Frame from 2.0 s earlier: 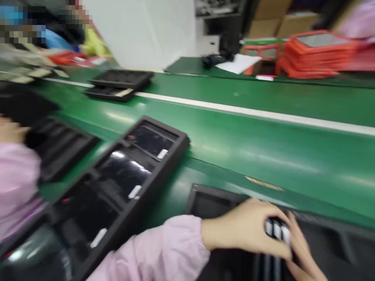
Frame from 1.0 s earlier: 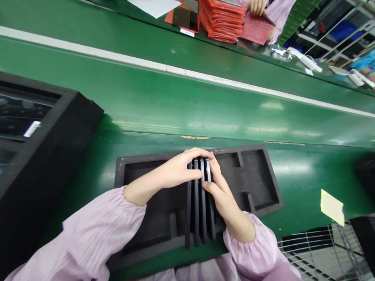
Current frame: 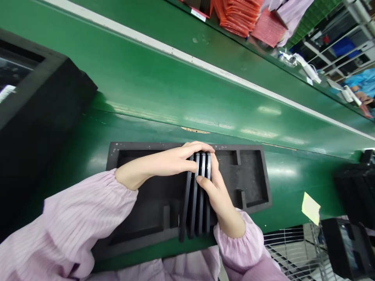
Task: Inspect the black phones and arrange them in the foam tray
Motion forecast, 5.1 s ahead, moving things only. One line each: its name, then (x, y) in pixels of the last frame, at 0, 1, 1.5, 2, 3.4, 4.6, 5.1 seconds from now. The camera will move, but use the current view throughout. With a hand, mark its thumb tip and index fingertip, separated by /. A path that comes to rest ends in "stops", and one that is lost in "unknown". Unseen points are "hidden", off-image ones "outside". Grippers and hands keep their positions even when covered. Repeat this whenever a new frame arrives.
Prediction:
stack of black phones: (195, 196) (188, 189) (188, 170) (194, 198) (199, 197) (200, 195) (201, 194)
left hand: (197, 166)/(215, 153) (193, 161)/(203, 151) unknown
right hand: (193, 175)/(194, 148) (181, 179)/(196, 148) (180, 173)/(195, 146) (182, 175)/(195, 148) (192, 168)/(198, 144) (193, 183)/(201, 143) (197, 182)/(211, 148)

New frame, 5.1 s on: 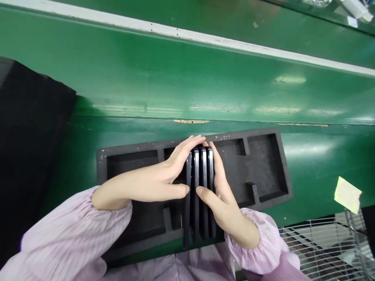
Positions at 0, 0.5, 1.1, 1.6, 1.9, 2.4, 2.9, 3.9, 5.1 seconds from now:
stack of black phones: (199, 197) (199, 195) (198, 194) (193, 194) (193, 194) (193, 195) (194, 194) (194, 195) (194, 210)
left hand: (187, 184)/(203, 137) (186, 186)/(207, 141) (193, 180)/(208, 145) (193, 175)/(205, 143) (192, 176)/(206, 144) (192, 175)/(206, 145) (192, 174)/(208, 146) (193, 173)/(210, 145) (205, 177)/(210, 146)
right hand: (194, 184)/(209, 140) (196, 184)/(207, 141) (206, 185)/(202, 139) (203, 186)/(199, 140) (204, 183)/(200, 141) (207, 188)/(201, 142) (207, 186)/(200, 144) (201, 197)/(203, 149) unknown

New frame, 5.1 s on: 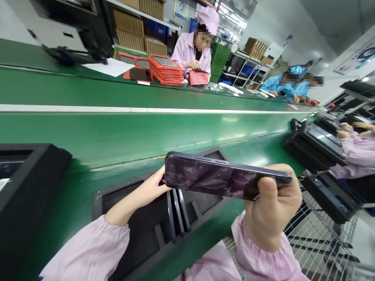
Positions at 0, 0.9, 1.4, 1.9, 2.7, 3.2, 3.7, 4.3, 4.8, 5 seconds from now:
stack of black phones: (177, 211) (177, 206) (176, 203) (164, 207) (158, 210) (161, 210) (170, 202) stops
black phone: (226, 177) (223, 180) (228, 191) (211, 190) (176, 203) (177, 196) stops
right hand: (262, 174)/(256, 173) (265, 169)/(255, 173) (250, 214)/(247, 195) (216, 206)/(224, 191) (175, 217)/(175, 230) (173, 215)/(178, 184) (176, 203)/(174, 181) (174, 187)/(170, 170) (179, 187)/(172, 172) (178, 189)/(171, 172)

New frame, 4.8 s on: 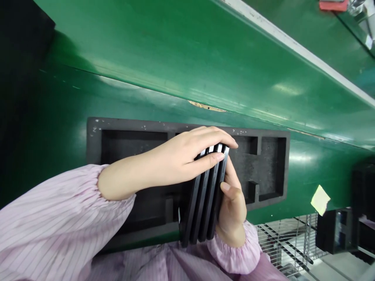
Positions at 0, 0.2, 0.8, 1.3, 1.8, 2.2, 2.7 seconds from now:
left hand: (223, 151)/(235, 148) (223, 151)/(236, 148) (222, 151)/(235, 148) (223, 152)/(235, 147) (222, 152)/(234, 147) (224, 153)/(235, 148) (227, 150)/(235, 129)
right hand: (220, 178)/(215, 146) (218, 181)/(215, 145) (219, 180)/(216, 147) (220, 180)/(217, 147) (210, 178)/(218, 146) (201, 178)/(215, 143) (197, 179)/(211, 140)

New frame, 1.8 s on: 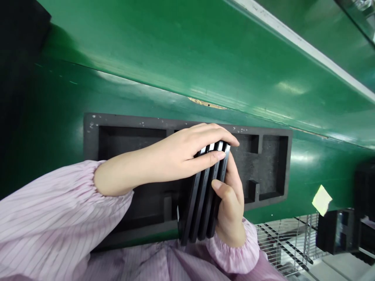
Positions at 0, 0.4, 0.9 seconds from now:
left hand: (222, 149)/(234, 144) (223, 150)/(235, 145) (227, 147)/(236, 126)
right hand: (209, 176)/(218, 144) (200, 175)/(215, 141) (196, 176)/(211, 137)

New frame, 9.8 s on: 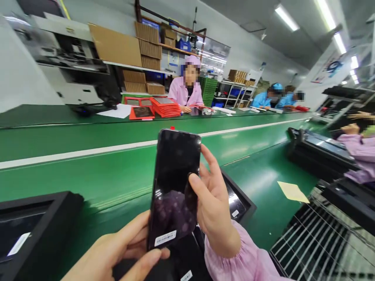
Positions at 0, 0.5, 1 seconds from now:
black phone with barcode label: (175, 190) (192, 198) (196, 194)
right hand: (185, 171)/(192, 144) (205, 151)/(200, 150) (202, 154)/(197, 150)

